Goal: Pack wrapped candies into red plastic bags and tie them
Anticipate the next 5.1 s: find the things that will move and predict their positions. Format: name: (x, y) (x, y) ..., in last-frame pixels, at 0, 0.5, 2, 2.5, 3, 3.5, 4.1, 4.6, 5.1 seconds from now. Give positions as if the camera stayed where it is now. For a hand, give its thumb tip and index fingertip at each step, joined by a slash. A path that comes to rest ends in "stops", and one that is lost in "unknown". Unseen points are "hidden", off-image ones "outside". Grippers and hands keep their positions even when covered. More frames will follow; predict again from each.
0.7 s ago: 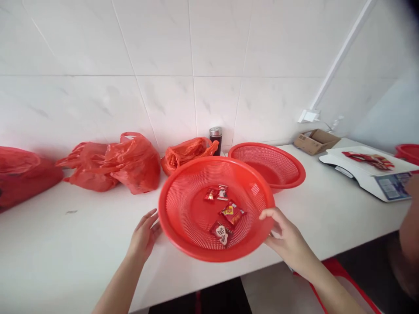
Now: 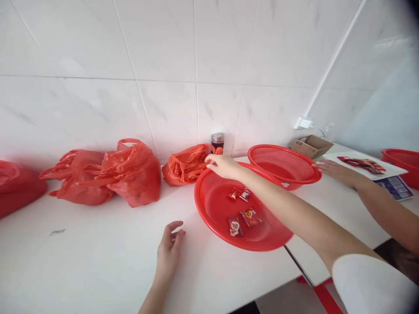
thin red plastic bag: hidden (191, 157) (177, 284) (170, 285) outside (179, 267) (175, 300) outside (194, 298)
left hand: (183, 228)/(181, 224) (183, 231)/(183, 227) (125, 305)/(134, 296) outside outside (172, 289)/(178, 272) outside outside outside/(148, 272)
right hand: (209, 166)/(207, 165) (191, 152)/(193, 151) (244, 280)/(242, 275) (181, 296)/(176, 299) (188, 294)/(182, 284) (187, 310)/(179, 273) (226, 291)/(217, 261) unknown

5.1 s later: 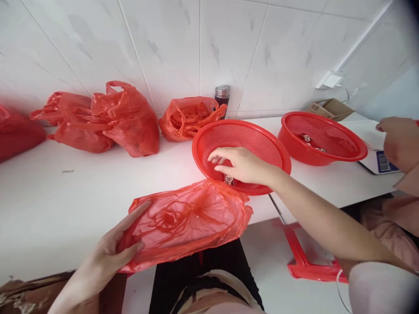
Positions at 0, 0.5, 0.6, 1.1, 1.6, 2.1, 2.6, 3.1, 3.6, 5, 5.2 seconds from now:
thin red plastic bag: (187, 222) (192, 227) (195, 225) (165, 232) (181, 229) (180, 233) (175, 222) (176, 222) (167, 225) (107, 264) (115, 252)
dark red candy with white print: (228, 180) (221, 157) (198, 180) (193, 195) (190, 208) (190, 208) (190, 208) (190, 208) (190, 208) hidden hidden
red and yellow candy packet: (244, 175) (244, 175) (244, 175) (244, 175) (240, 174) (170, 213) (170, 205) (170, 205) hidden hidden hidden
pair of small wrapped candies: (238, 156) (238, 156) (238, 156) (238, 156) (238, 156) (238, 156) (235, 156) (233, 156) (161, 202) hidden hidden
left hand: (146, 232)/(148, 203) (154, 233)/(150, 199) (157, 231)/(151, 197) (107, 248)/(116, 201) (131, 235)/(130, 196) (140, 237)/(137, 194) (135, 230)/(125, 196) (132, 228)/(122, 197) (132, 229)/(118, 195) unknown
right hand: (217, 171)/(206, 165) (217, 163)/(214, 166) (200, 177)/(195, 179) (190, 219)/(169, 216) (243, 185)/(235, 172) (166, 234)/(157, 209) (230, 157)/(231, 140) (236, 159)/(229, 154) (168, 211)/(152, 203) (207, 123)/(187, 131) (193, 140)/(173, 149)

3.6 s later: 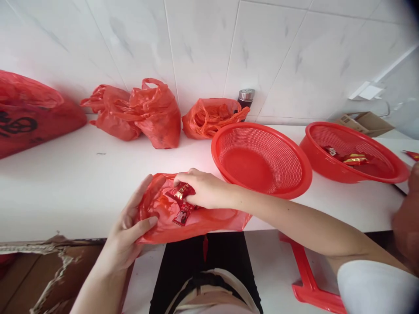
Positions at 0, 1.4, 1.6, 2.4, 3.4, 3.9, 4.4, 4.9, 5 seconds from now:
thin red plastic bag: (187, 212) (153, 228) (158, 221) (164, 211) (171, 213) (169, 192) (180, 190) (170, 192) (170, 192)
right hand: (189, 199)/(175, 190) (252, 120)/(234, 125) (236, 133)/(218, 140) (170, 138)/(158, 123) (176, 175)/(192, 184) (174, 185)/(187, 181) (198, 179)/(198, 179) (187, 188)/(192, 197) (188, 191)/(193, 202)

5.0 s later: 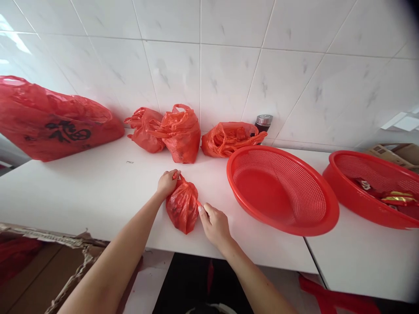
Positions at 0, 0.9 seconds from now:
left hand: (180, 177)/(178, 175) (175, 195)/(175, 195)
right hand: (201, 208)/(205, 221) (222, 196)/(218, 193)

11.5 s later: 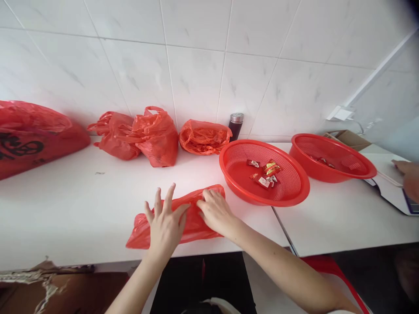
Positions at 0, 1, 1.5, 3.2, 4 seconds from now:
thin red plastic bag: (183, 218) (213, 229) hidden (214, 220) (214, 220)
gold and red candy packet: (272, 168) (265, 165) (262, 163) (227, 209) (227, 209)
dark red candy packet with pale label: (264, 182) (264, 182) (271, 162) (211, 215) (211, 215)
pair of small wrapped candies: (253, 165) (253, 165) (253, 165) (253, 165) (244, 157)
left hand: (185, 213)/(189, 210) (175, 224)/(180, 207) unknown
right hand: (204, 211)/(200, 210) (261, 183)/(250, 161) (261, 172)/(257, 165) (262, 185)/(257, 180) (241, 159)/(241, 159)

